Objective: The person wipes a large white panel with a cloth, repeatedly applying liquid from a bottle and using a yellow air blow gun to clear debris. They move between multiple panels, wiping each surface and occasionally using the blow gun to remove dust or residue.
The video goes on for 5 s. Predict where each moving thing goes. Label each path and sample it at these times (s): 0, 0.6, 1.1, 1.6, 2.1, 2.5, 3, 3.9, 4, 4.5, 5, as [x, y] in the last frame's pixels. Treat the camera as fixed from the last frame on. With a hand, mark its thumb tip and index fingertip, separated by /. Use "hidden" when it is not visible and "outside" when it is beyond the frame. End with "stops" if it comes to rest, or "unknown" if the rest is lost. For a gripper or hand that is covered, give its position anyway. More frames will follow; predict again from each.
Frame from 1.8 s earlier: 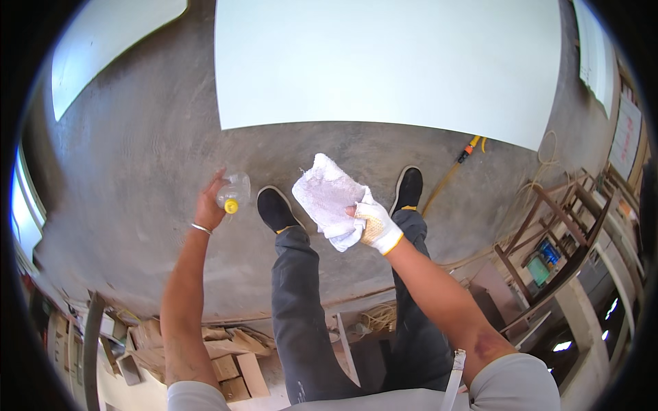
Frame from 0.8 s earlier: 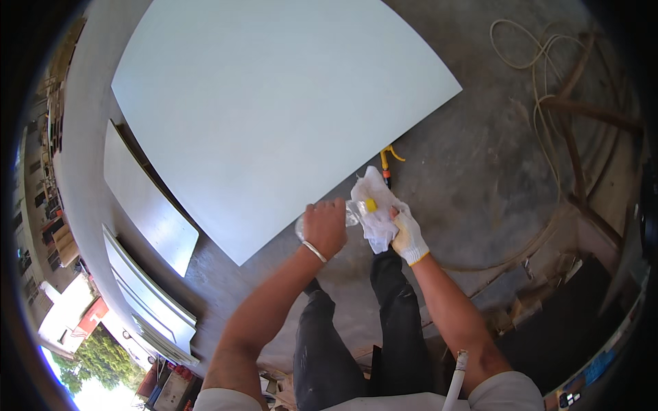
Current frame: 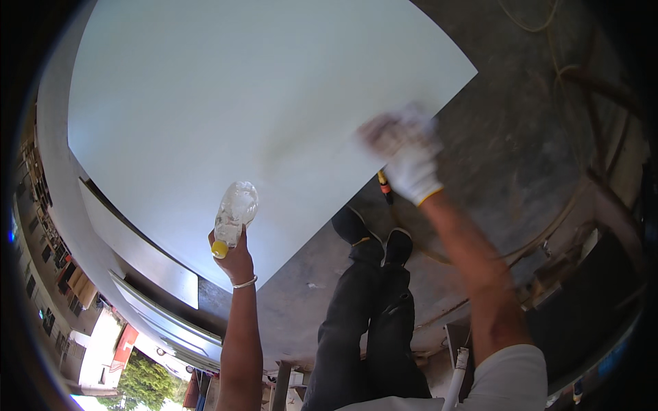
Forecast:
clear plastic bottle with yellow cap: [234, 214] [265, 161] [274, 173] [276, 184] [302, 164] [293, 156] [218, 77] [178, 47] [164, 37] [94, 23] [106, 26]
folded white wiping cloth: [397, 134] [428, 111] [459, 77] outside outside outside outside outside outside hidden hidden
left hand: [243, 225]/[224, 223] [274, 169]/[251, 156] [283, 178]/[262, 165] [290, 177]/[277, 186] [321, 168]/[303, 176] [315, 155]/[313, 174] [253, 73]/[263, 110] [244, 41]/[259, 70] [226, 27]/[237, 54] [137, 9]/[129, 29] [127, 18]/[135, 34]
right hand: [381, 150]/[371, 134] [414, 134]/[416, 113] [442, 101]/[448, 78] [351, 23]/[334, 13] outside outside outside outside outside unknown

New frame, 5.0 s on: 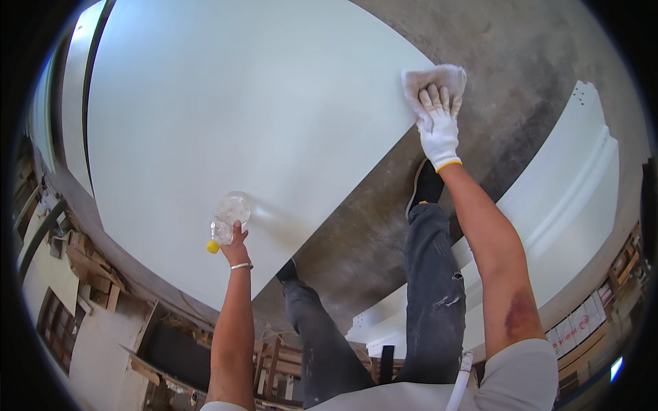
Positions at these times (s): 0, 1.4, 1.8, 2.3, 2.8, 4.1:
clear plastic bottle with yellow cap: [229, 218] [231, 215] [230, 218] [236, 207] [236, 207] [244, 223]
folded white wiping cloth: [434, 89] [421, 114] [476, 23] [450, 34] [512, 144] [326, 2]
left hand: [237, 221]/[226, 218] [241, 220]/[231, 220] [238, 223]/[228, 224] [438, 130]/[433, 129] [426, 96]/[425, 96] [269, 245]/[239, 244]
right hand: [419, 119]/[418, 95] [413, 130]/[415, 103] [490, 31]/[485, 26] [483, 34]/[473, 30] [531, 151]/[527, 142] [338, 25]/[321, 9]

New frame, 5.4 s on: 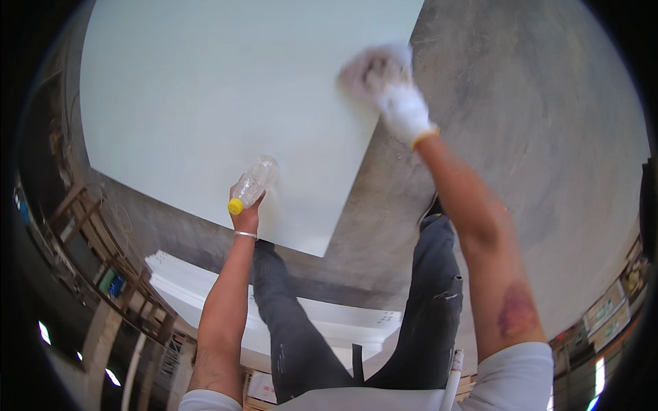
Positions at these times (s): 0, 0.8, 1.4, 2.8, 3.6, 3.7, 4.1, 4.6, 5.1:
clear plastic bottle with yellow cap: [254, 182] [285, 174] [288, 180] [294, 88] [298, 78] [297, 79] [299, 72] [303, 64] [303, 64]
folded white wiping cloth: [376, 74] [357, 127] [399, 35] outside outside hidden outside [343, 138] [380, 40]
left hand: [264, 189]/[248, 178] [303, 185]/[287, 185] [305, 197]/[286, 198] [300, 106]/[284, 115] [309, 83]/[288, 92] [310, 81]/[288, 93] [328, 75]/[288, 98] [463, 77]/[464, 87] [429, 75]/[446, 81]
right hand: [378, 98]/[369, 79] [372, 150]/[351, 143] [413, 44]/[391, 38] outside outside unknown

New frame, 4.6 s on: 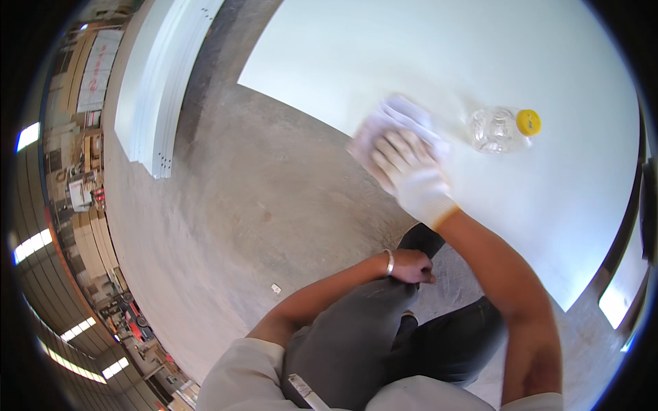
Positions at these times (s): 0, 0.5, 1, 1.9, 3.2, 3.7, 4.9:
clear plastic bottle with yellow cap: [501, 129] [501, 129] [501, 129] [501, 129] [487, 130] [477, 148] [519, 150]
folded white wiping cloth: [396, 139] [490, 212] [289, 86] [460, 191] [610, 208] [575, 274] [617, 172]
left hand: [432, 280]/[420, 278] [436, 244]/[426, 260] [438, 244]/[438, 256] [400, 250]/[402, 253] [453, 140]/[443, 106] [445, 159]/[443, 135] [496, 171]/[491, 134]
right hand: [385, 176]/[376, 150] [480, 242]/[477, 223] [289, 112]/[277, 97] [440, 226]/[443, 201] [601, 197]/[612, 194] [559, 275]/[574, 268] [609, 173]/[615, 166]

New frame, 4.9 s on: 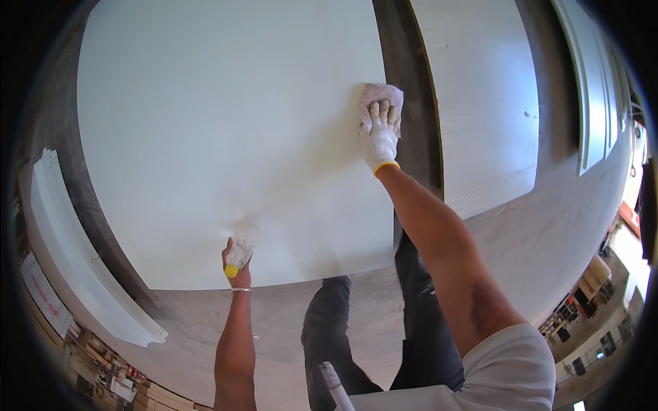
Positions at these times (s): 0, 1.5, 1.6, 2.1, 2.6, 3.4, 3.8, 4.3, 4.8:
clear plastic bottle with yellow cap: [241, 250] [248, 132] [250, 133] [251, 139] [252, 133] [248, 94] [270, 147] [309, 259] [342, 248]
folded white wiping cloth: [380, 107] outside outside outside outside [362, 23] [373, 47] [383, 118] outside
left hand: [251, 251]/[232, 239] [257, 141]/[241, 140] [259, 142]/[244, 141] [262, 144]/[242, 142] [251, 139]/[242, 139] [262, 108]/[241, 110] [288, 153]/[266, 155] [323, 263]/[301, 260] [359, 250]/[336, 251]
right hand: [364, 123]/[374, 103] outside outside outside outside [377, 50]/[361, 33] [384, 74]/[372, 55] [380, 144]/[375, 127] [349, 12]/outside

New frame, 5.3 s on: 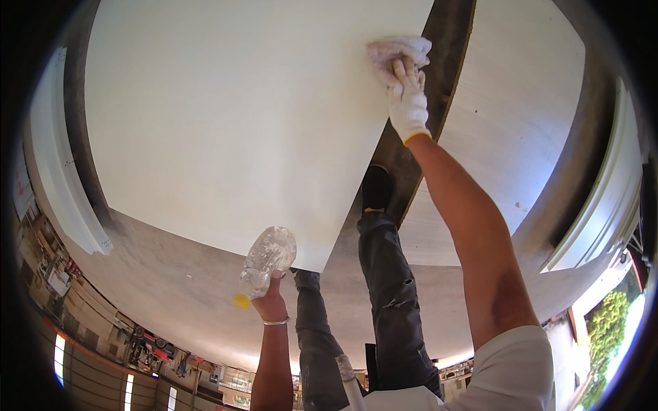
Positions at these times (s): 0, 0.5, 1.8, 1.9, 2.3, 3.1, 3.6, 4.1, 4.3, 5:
clear plastic bottle with yellow cap: [265, 263] [291, 245] [253, 307] [252, 316] [249, 341] [123, 322] [59, 263] hidden hidden hidden
folded white wiping cloth: [398, 58] [413, 15] [331, 250] [325, 274] [281, 296] [156, 277] [95, 250] [90, 175] hidden hidden
left hand: [275, 270]/[258, 260] [305, 255]/[282, 240] [263, 314]/[249, 306] [260, 319]/[250, 313] [255, 341]/[246, 337] [125, 325]/[125, 322] [61, 266]/[61, 264] unknown
right hand: [394, 81]/[395, 61] [412, 42]/[406, 24] [331, 267]/[329, 252] [328, 280]/[330, 269] [290, 301]/[287, 286] [157, 286]/[167, 284] [93, 255]/[99, 252] [87, 173]/[92, 173] unknown

